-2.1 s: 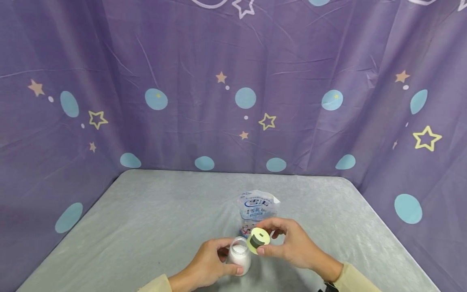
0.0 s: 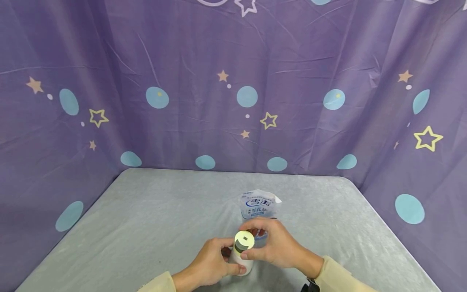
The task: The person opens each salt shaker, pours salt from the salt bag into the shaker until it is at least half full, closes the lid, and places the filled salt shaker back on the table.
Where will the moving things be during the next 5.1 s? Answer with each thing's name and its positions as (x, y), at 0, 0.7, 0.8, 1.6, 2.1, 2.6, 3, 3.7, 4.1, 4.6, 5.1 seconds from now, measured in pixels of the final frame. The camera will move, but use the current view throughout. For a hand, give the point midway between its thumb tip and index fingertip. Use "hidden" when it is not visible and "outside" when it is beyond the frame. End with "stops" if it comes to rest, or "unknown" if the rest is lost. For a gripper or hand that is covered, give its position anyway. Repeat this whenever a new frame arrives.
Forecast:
light green shaker lid with dark tab: (244, 243) (249, 244) (252, 243) (257, 243) (259, 244) (260, 244) stops
right hand: (233, 245) (241, 246) (243, 246) (250, 246) (252, 247) stops

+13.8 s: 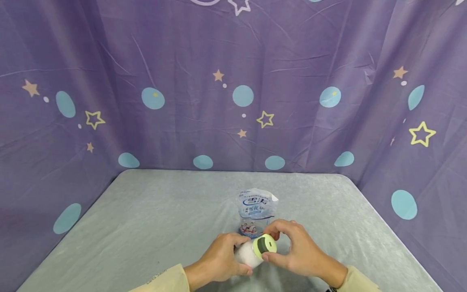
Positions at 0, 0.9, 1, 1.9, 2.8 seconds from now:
light green shaker lid with dark tab: (265, 247) (265, 246) (265, 246) (259, 244) (242, 242)
left hand: (248, 259) (248, 258) (248, 258) (246, 258) (237, 262)

